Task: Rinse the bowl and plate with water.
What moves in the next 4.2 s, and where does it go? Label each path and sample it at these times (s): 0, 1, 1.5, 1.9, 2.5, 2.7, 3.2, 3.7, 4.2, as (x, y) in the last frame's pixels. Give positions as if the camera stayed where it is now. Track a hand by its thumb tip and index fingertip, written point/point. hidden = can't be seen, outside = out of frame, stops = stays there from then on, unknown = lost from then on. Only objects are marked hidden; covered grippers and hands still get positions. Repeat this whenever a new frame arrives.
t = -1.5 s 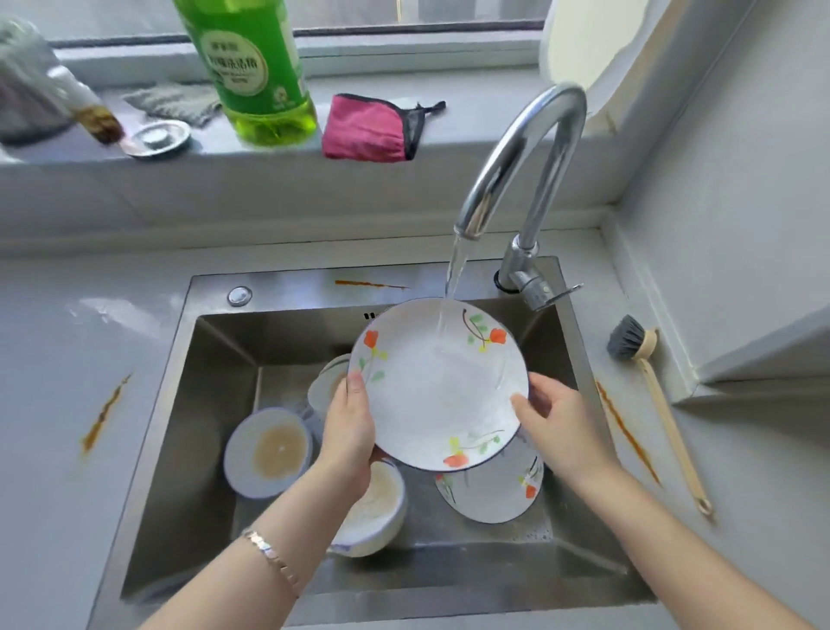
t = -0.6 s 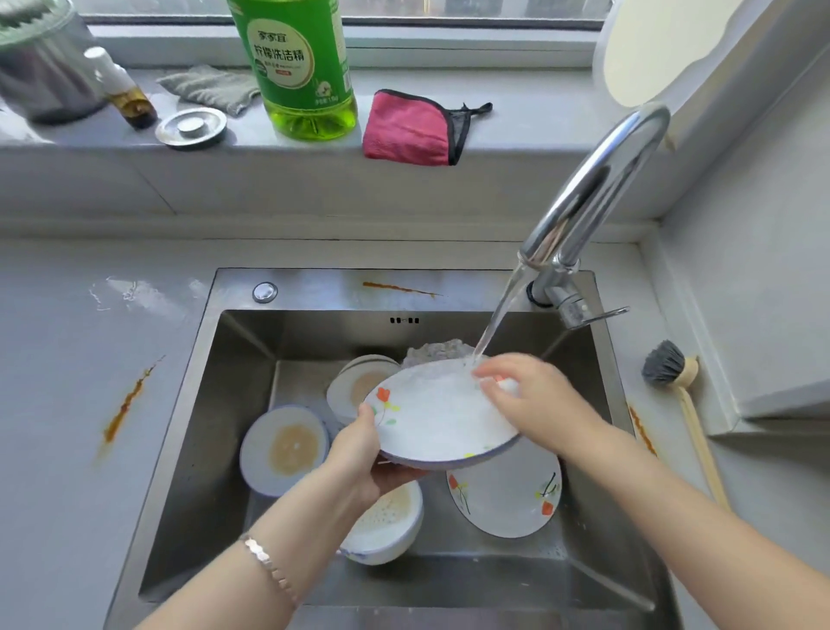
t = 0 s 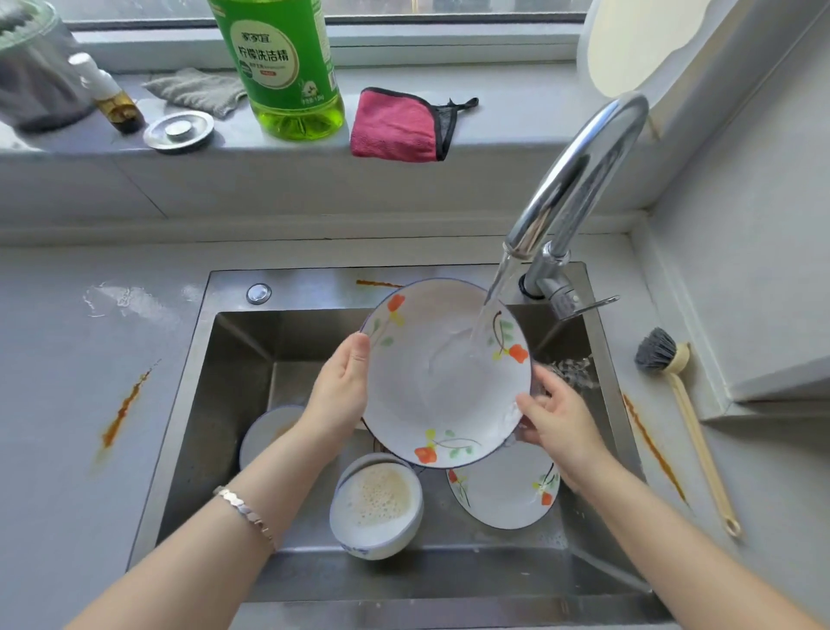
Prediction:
white plate with orange flowers: (445, 373) (409, 405) (476, 359) (473, 378) (492, 380) (478, 355) (460, 362) (434, 403) (452, 389)
left hand: (363, 330)/(389, 333) (356, 355)/(362, 383) (529, 387)/(494, 323) (491, 359)/(455, 302) (493, 312)/(502, 297) (401, 286)/(426, 301) (397, 354)/(402, 361) (398, 361)/(412, 393) (394, 384)/(385, 340)
right hand: (514, 397)/(507, 364) (425, 426)/(441, 431) (528, 343)/(511, 335) (513, 360)/(503, 353) (482, 352)/(483, 354) (513, 332)/(508, 323) (519, 346)/(496, 337) (455, 426)/(473, 425) (537, 380)/(514, 360)

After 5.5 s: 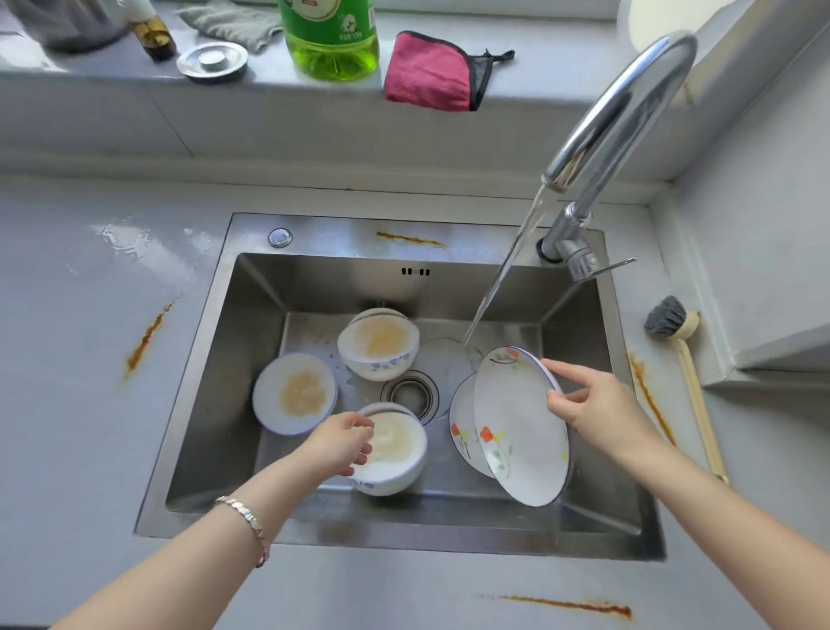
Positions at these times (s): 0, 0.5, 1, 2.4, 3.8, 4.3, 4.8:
white plate with orange flowers: (521, 426) (509, 415) (505, 419) (506, 426) stops
white bowl with blue pattern: (386, 451) (386, 451) (386, 451) (347, 390) (458, 325) (448, 322) (438, 329)
left hand: (367, 425)/(374, 426) (372, 434)/(379, 426) (380, 429)/(386, 422) (316, 385)/(303, 364) (426, 289)/(436, 280) (405, 309)/(405, 281) (403, 306)/(416, 290)
right hand: (544, 391)/(535, 359) (554, 442)/(565, 421) (547, 431)/(548, 423) (392, 416)/(399, 389) (478, 386)/(447, 375) (462, 401)/(424, 381) (494, 388)/(453, 350)

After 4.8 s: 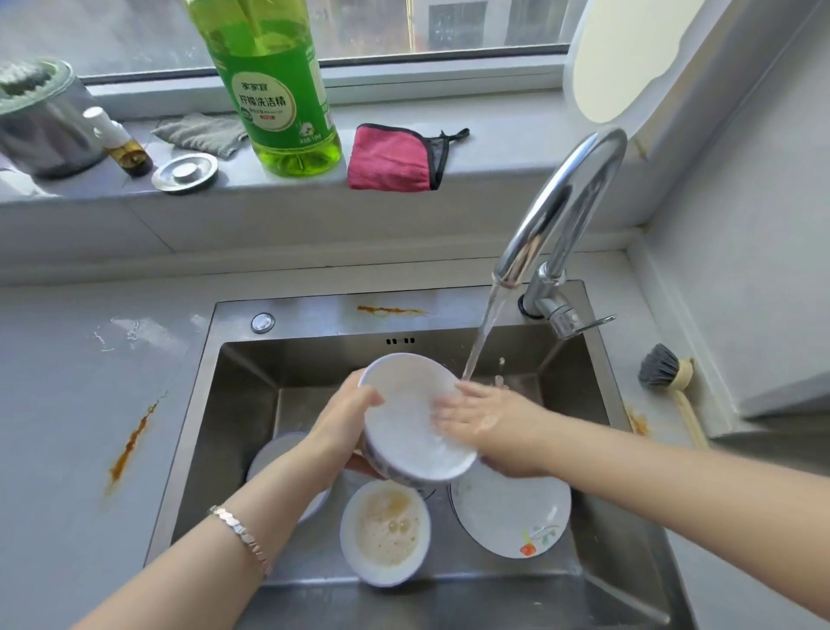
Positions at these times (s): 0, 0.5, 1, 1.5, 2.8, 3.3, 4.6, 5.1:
white bowl with blue pattern: (418, 418) (426, 424) (476, 382) (483, 376) (471, 402) (473, 414) (505, 498) (506, 499)
left hand: (380, 395)/(393, 376) (369, 385)/(381, 392) (451, 360)/(416, 340) (441, 319)/(457, 316) (427, 365)/(438, 361) (377, 439)/(382, 444) (360, 527)/(364, 523) (337, 521)/(343, 519)
right hand: (487, 467)/(440, 430) (448, 417)/(437, 422) (499, 369)/(479, 374) (498, 369)/(511, 399) (518, 416)/(515, 378) (515, 442)/(496, 410) (545, 504)/(535, 477) (530, 500)/(531, 465)

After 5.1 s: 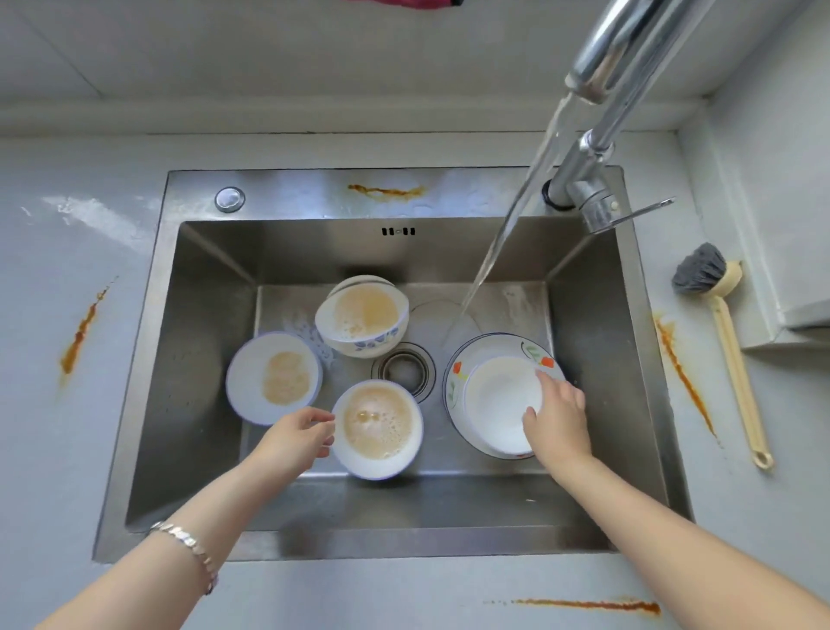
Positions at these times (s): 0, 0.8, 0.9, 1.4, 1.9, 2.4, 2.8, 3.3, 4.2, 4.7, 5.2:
white bowl with blue pattern: (376, 429) (350, 422) (339, 418) (269, 421) (309, 395) (466, 297) (439, 307) (432, 323) (417, 311) (530, 270) (519, 285)
left hand: (328, 422)/(335, 420) (304, 426)/(286, 394) (295, 423)/(306, 392) (261, 389)/(241, 329) (296, 354)/(262, 303) (436, 223)/(438, 240) (411, 230)/(415, 267) (389, 295)/(399, 271) (341, 253)/(358, 284) (511, 212)/(495, 176) (510, 216)/(514, 201)
right hand: (532, 407)/(535, 373) (409, 419)/(390, 400) (400, 415)/(380, 399) (439, 399)/(431, 374) (495, 397)/(472, 356) (521, 340)/(468, 338) (489, 343)/(468, 359) (497, 350)/(458, 359) (430, 323)/(439, 323) (536, 249)/(525, 250) (517, 260)/(510, 268)

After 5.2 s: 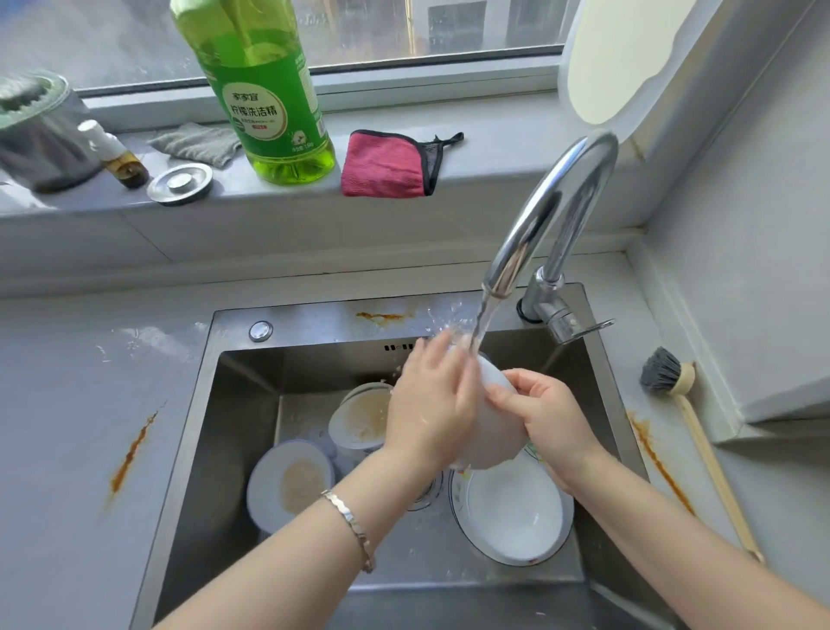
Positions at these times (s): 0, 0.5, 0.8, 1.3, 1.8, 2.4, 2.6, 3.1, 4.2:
white bowl with blue pattern: (480, 408) (463, 370) (448, 414) (470, 416) (459, 437) (515, 513) (544, 505) (515, 505) (516, 511)
left hand: (468, 354)/(478, 334) (412, 368)/(472, 401) (421, 397)/(422, 414) (397, 388)/(413, 390) (342, 461)/(350, 462) (348, 541)/(354, 544) (364, 545)/(368, 549) (373, 547)/(379, 543) (356, 452)/(348, 443)
right hand: (481, 384)/(475, 391) (489, 369)/(482, 368) (450, 462)/(446, 451) (513, 437)/(498, 395) (489, 447)/(497, 390) (538, 514)/(542, 466) (585, 496)/(580, 484) (557, 508)/(550, 497) (468, 474)/(462, 476)

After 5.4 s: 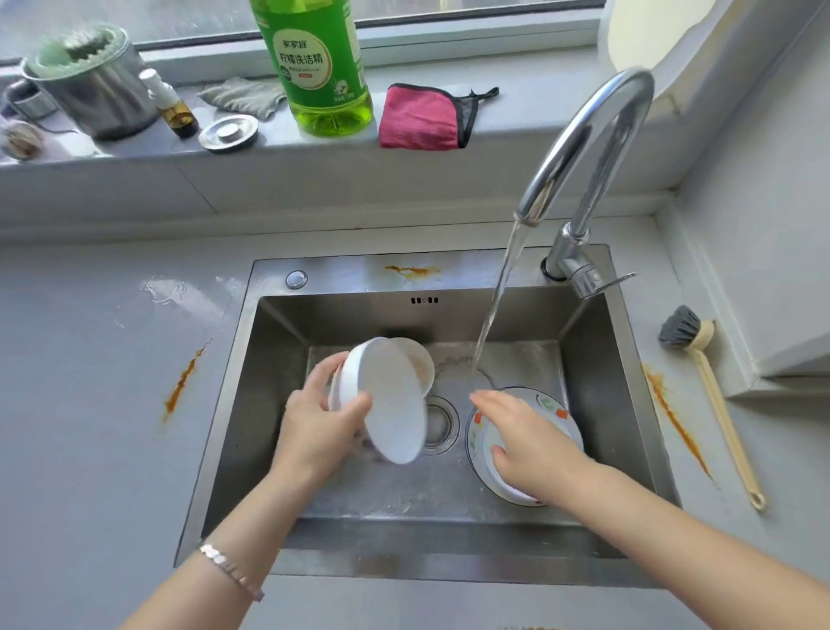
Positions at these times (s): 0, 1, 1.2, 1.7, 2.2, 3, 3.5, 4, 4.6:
white bowl with blue pattern: (381, 399) (445, 330) (443, 347) (424, 346) (372, 371) (487, 325) (493, 324) (482, 329) (485, 328)
left hand: (364, 391)/(352, 348) (435, 339)/(404, 310) (405, 330)/(405, 307) (415, 295)/(414, 285) (367, 331)/(348, 317) (477, 278)/(477, 257) (447, 282)/(476, 301) (443, 283)/(467, 320) (414, 313)/(436, 324)
right hand: (494, 433)/(464, 383) (472, 406)/(457, 404) (479, 419)/(437, 411) (529, 399)/(486, 384) (459, 431)/(440, 386) (505, 275)/(484, 309) (526, 269)/(504, 307) (470, 340)/(513, 369) (529, 335)/(525, 297)

